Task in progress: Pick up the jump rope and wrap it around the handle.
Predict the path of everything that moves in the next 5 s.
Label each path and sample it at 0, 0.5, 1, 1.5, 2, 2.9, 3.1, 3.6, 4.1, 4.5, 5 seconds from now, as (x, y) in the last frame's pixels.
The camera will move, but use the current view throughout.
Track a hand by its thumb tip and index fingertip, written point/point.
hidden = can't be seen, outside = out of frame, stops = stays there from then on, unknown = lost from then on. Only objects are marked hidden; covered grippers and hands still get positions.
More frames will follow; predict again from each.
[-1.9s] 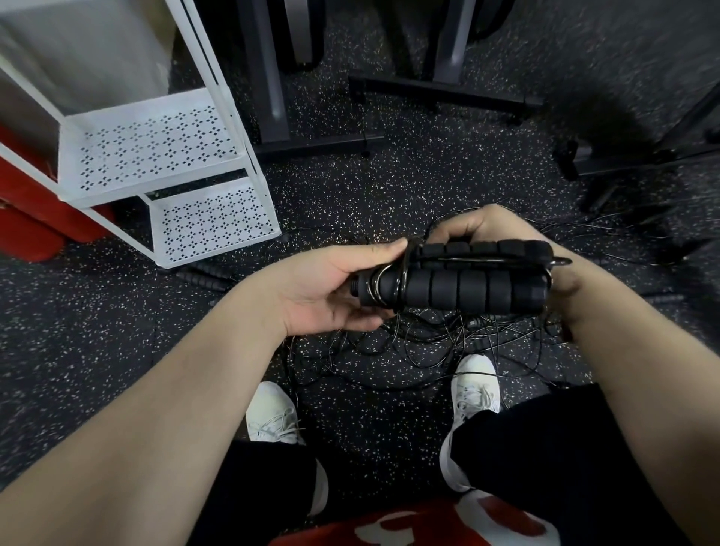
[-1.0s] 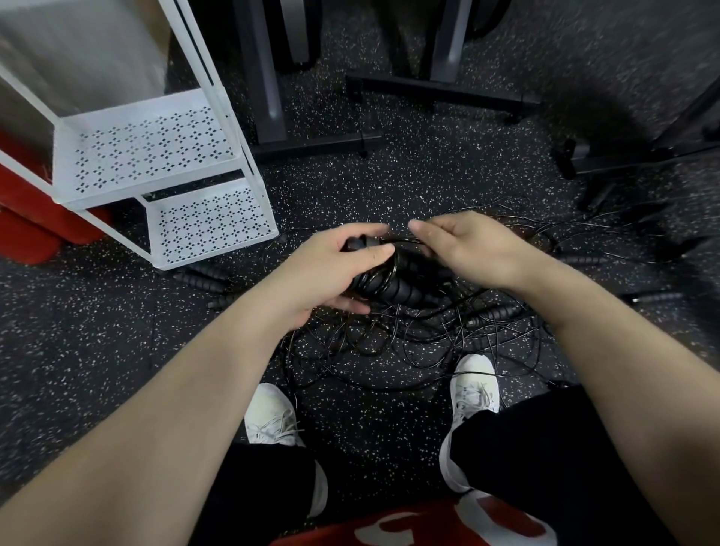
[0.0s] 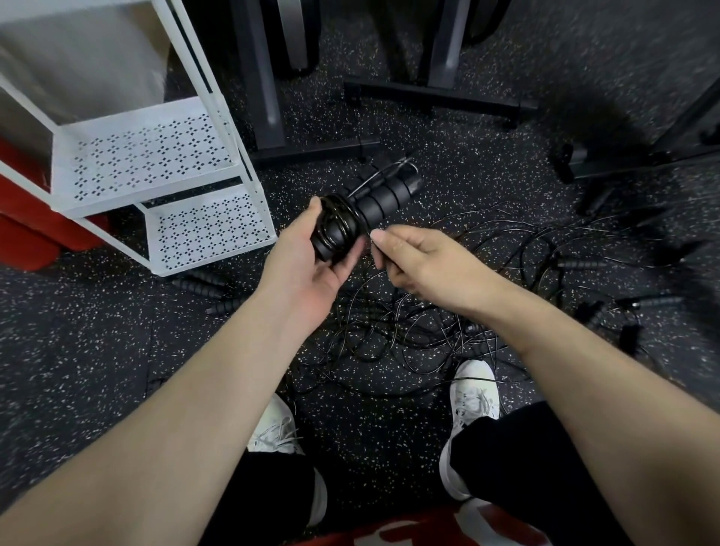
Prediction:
black jump rope with foam handles: (362, 212) (335, 191) (385, 231) (403, 271) (400, 273) (374, 247) (364, 235) (355, 209) (353, 188) (350, 193) (344, 191)
left hand: (324, 200)/(338, 211) (311, 212)/(330, 215) (353, 231)/(370, 241) (374, 241)/(391, 261) (371, 239)/(388, 261) (363, 229)/(375, 208) (349, 216)/(358, 196) (341, 196)/(345, 176) (324, 190)/(326, 171) (309, 194)/(316, 181) (313, 202)/(330, 196)
right hand: (374, 233)/(380, 267) (374, 241)/(380, 282) (386, 257)/(393, 266) (429, 258)/(433, 286) (414, 248)/(414, 269) (427, 208)/(418, 231) (413, 217)/(417, 258) (431, 218)/(435, 237) (425, 195)/(416, 227) (394, 212)/(398, 249) (387, 224)/(428, 265)

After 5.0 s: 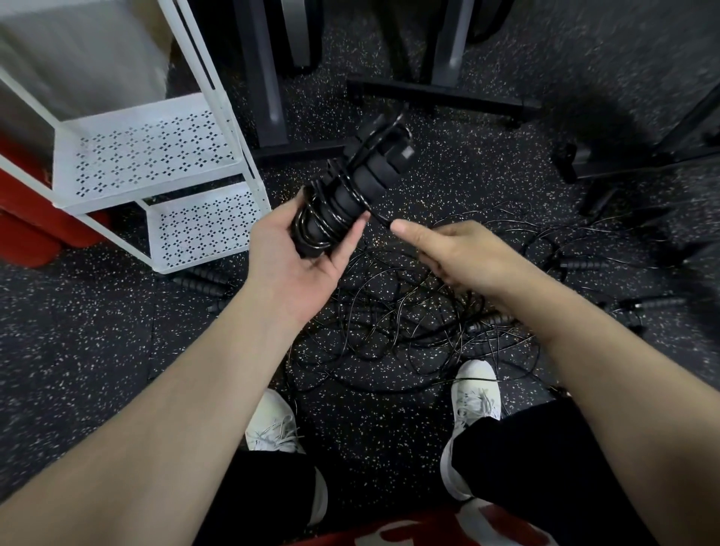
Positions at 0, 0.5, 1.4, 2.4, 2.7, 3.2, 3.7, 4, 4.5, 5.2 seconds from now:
black jump rope with foam handles: (349, 188) (341, 179) (402, 232) (369, 243) (360, 215) (379, 210) (389, 216) (392, 225) (383, 238) (362, 238)
left hand: (318, 199)/(335, 194) (308, 201)/(343, 194) (366, 219)/(393, 226) (343, 208)/(345, 207) (333, 191)/(332, 189) (346, 207)/(360, 210) (356, 214)/(372, 223) (431, 252)/(378, 180) (395, 267)/(370, 229) (372, 224)/(366, 213)
right hand: (393, 221)/(434, 263) (401, 245)/(412, 285) (423, 270)/(428, 266) (413, 222)/(406, 225) (420, 216)/(415, 223) (419, 189)/(404, 211) (429, 185)/(424, 216) (416, 203)/(410, 232) (399, 215)/(416, 262) (402, 228)/(399, 247)

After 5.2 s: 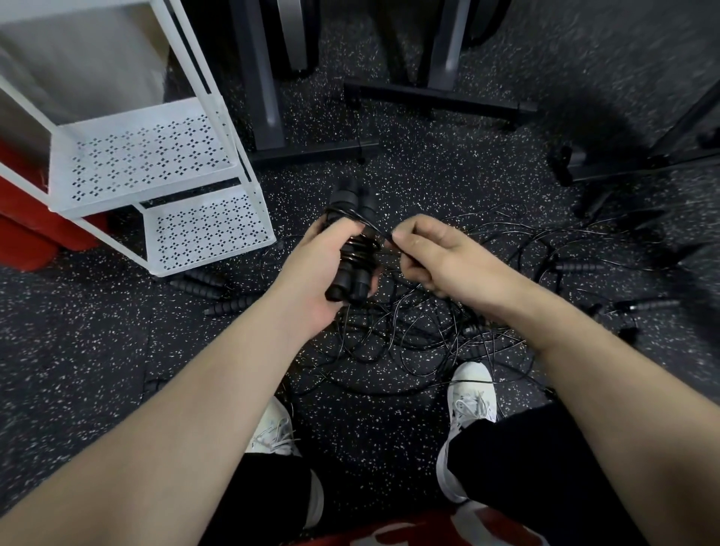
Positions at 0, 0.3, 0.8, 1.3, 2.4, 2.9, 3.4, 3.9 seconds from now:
black jump rope with foam handles: (354, 242) (355, 238) (354, 232) (327, 229) (383, 320) (389, 315) (359, 310) (357, 274)
left hand: (365, 229)/(359, 218) (366, 213)/(382, 228) (345, 191)/(373, 212) (317, 196)/(343, 209) (422, 322)/(397, 296) (412, 342)/(393, 256) (394, 281)/(380, 276) (381, 239)/(366, 235)
right hand: (394, 233)/(390, 251) (399, 234)/(399, 259) (406, 224)/(429, 260) (418, 228)/(416, 255) (415, 268)/(425, 266) (390, 279)/(398, 272) (377, 264)/(366, 261) (393, 235)/(387, 247)

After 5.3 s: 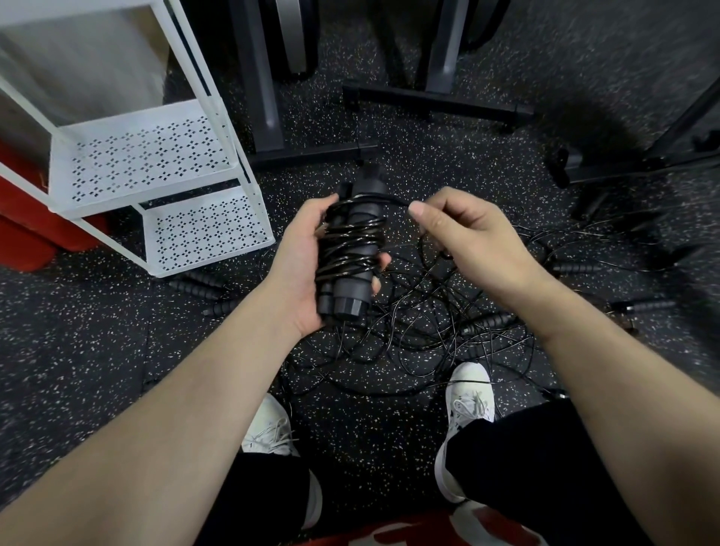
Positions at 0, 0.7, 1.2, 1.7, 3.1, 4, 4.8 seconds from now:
black jump rope with foam handles: (351, 250) (366, 276) (379, 285) (378, 271) (376, 269) (369, 287) (361, 293)
left hand: (351, 199)/(381, 224) (362, 241)/(393, 259) (378, 208)/(408, 262) (388, 224)/(395, 241) (375, 228)/(381, 222) (385, 244)/(388, 237) (382, 243)/(384, 236)
right hand: (411, 206)/(425, 235) (391, 237)/(374, 230) (394, 243)/(401, 236) (411, 203)/(409, 187) (407, 216)/(418, 205) (396, 250)/(395, 236) (395, 247)/(393, 232)

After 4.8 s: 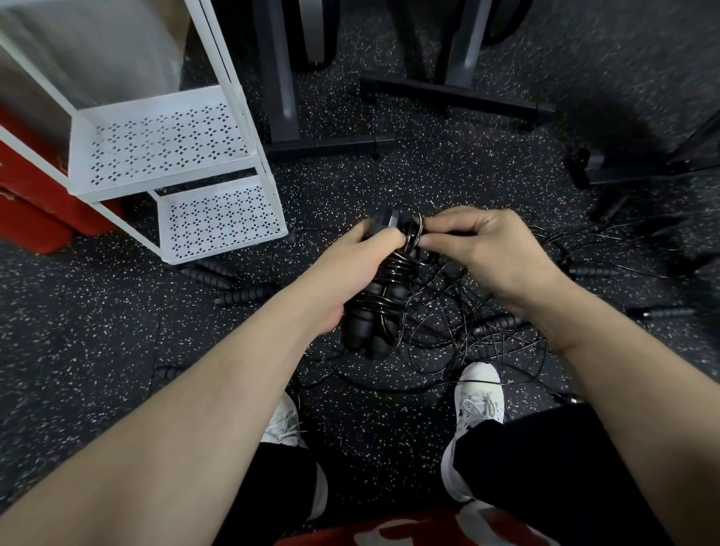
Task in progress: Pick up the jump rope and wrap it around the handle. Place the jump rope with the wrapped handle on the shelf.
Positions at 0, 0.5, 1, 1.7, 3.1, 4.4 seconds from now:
black jump rope with foam handles: (382, 287) (381, 280) (376, 284) (385, 292) outside hidden
left hand: (406, 237)/(407, 231) (401, 228)/(404, 230) (400, 235)/(400, 231) (415, 238)/(406, 233) outside unknown
right hand: (419, 242)/(418, 227) (415, 230)/(420, 216) (411, 232)/(410, 221) (409, 225)/(413, 229) outside unknown

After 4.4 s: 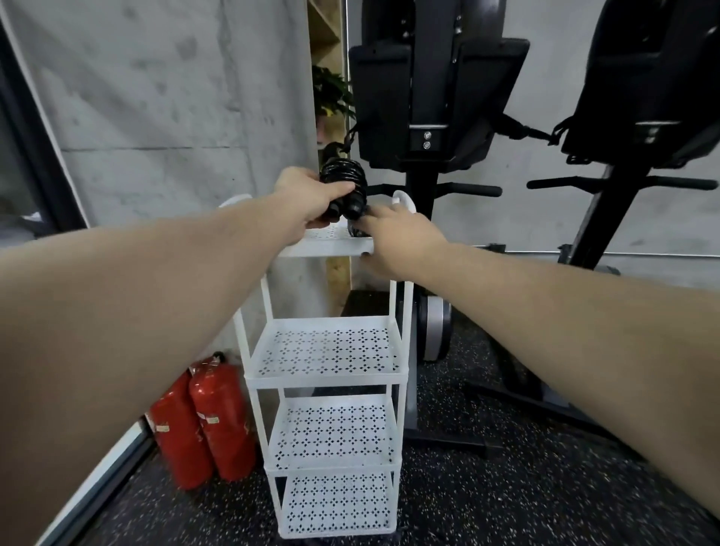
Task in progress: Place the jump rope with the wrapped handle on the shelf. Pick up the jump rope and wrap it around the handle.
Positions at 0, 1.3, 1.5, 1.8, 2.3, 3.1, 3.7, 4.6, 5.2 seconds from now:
black jump rope with foam handles: (342, 182) (330, 218) (329, 223) (329, 223) hidden hidden hidden hidden hidden
left hand: (353, 182)/(336, 187) (356, 237)/(348, 223) (397, 288)/(400, 278) (511, 492)/(509, 491) outside outside outside outside outside
right hand: (366, 254)/(352, 222) (389, 270)/(372, 243) (427, 313)/(412, 299) (536, 521)/(514, 493) outside outside outside outside outside

